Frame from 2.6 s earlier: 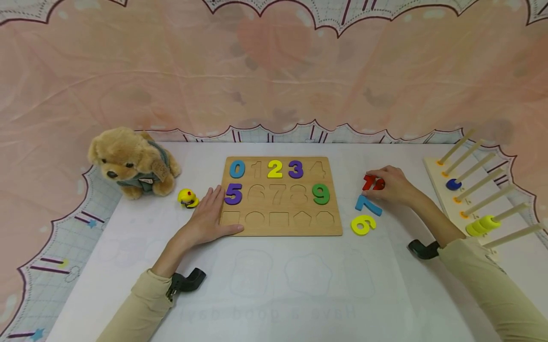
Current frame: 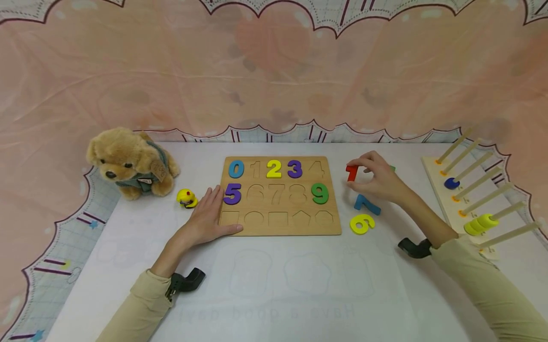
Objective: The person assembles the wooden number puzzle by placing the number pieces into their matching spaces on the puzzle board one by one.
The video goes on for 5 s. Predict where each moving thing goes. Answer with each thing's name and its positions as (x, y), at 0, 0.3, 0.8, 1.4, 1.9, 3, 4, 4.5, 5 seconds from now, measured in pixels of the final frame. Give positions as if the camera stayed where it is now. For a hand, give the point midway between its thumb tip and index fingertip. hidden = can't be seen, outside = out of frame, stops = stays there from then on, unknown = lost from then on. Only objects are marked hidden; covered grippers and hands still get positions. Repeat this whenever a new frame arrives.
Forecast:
red number 1 piece: (352, 173) (346, 171) (334, 168) (312, 166) (277, 164) (257, 169) stops
right hand: (342, 176) (335, 174) (323, 171) (303, 169) (269, 166) (246, 171) (246, 170) (246, 171) (260, 163)

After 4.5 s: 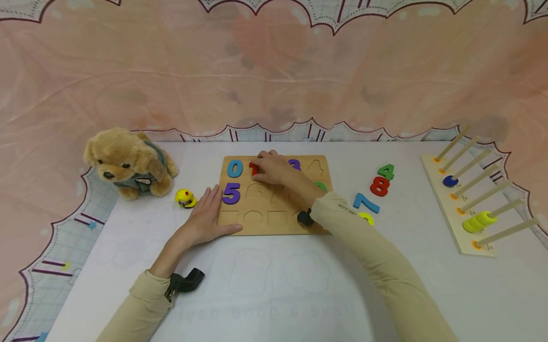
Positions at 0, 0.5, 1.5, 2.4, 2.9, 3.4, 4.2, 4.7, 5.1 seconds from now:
green number 4 piece: (386, 171) (386, 171) (386, 171) (386, 171) (385, 171) (385, 169) (388, 161) (371, 157) (359, 159)
right hand: (245, 170) (258, 163) (373, 189) (382, 170) (379, 172) (379, 171) (381, 165) (367, 161) (354, 166)

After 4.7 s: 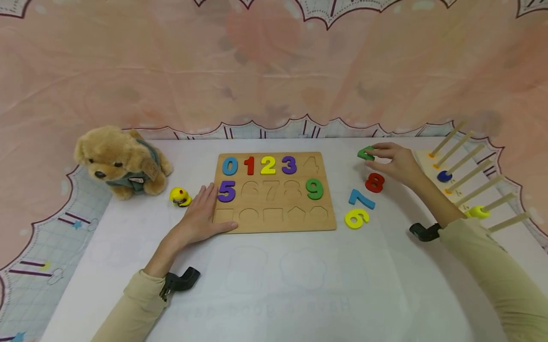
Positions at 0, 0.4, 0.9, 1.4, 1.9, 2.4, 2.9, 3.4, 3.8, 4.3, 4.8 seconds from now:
green number 4 piece: (366, 154) (354, 156) (335, 159) (315, 165) stops
right hand: (362, 158) (350, 163) (331, 167) (310, 166) (304, 166) (303, 166) (303, 166) (310, 162) (343, 168) (360, 179) (362, 191)

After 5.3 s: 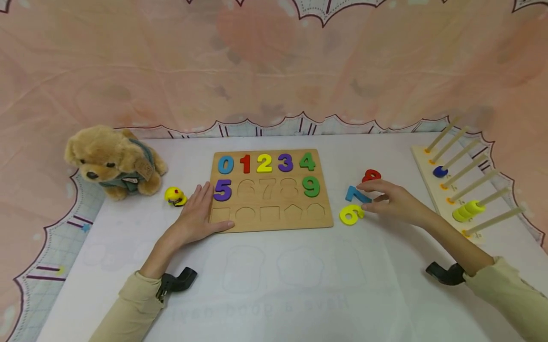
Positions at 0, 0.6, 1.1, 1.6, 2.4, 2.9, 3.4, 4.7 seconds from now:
right hand: (354, 198) (344, 212) (341, 216) (341, 217) (337, 218) (336, 218) (335, 217) (339, 207)

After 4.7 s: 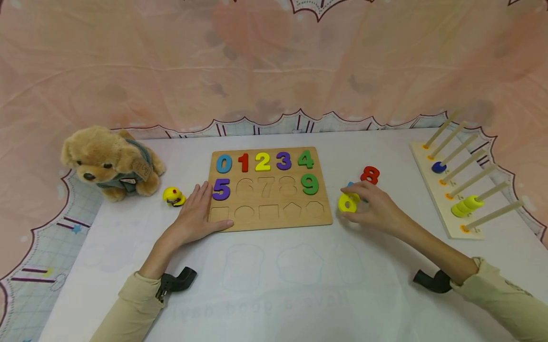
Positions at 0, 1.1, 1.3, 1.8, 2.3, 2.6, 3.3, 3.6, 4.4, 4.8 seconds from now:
yellow number 6 piece: (348, 203) (325, 196) (316, 194) (276, 189) (248, 189) stops
right hand: (337, 204) (315, 197) (306, 196) (266, 192) (238, 190) (235, 190) (234, 191) (236, 190) (326, 197) (347, 191)

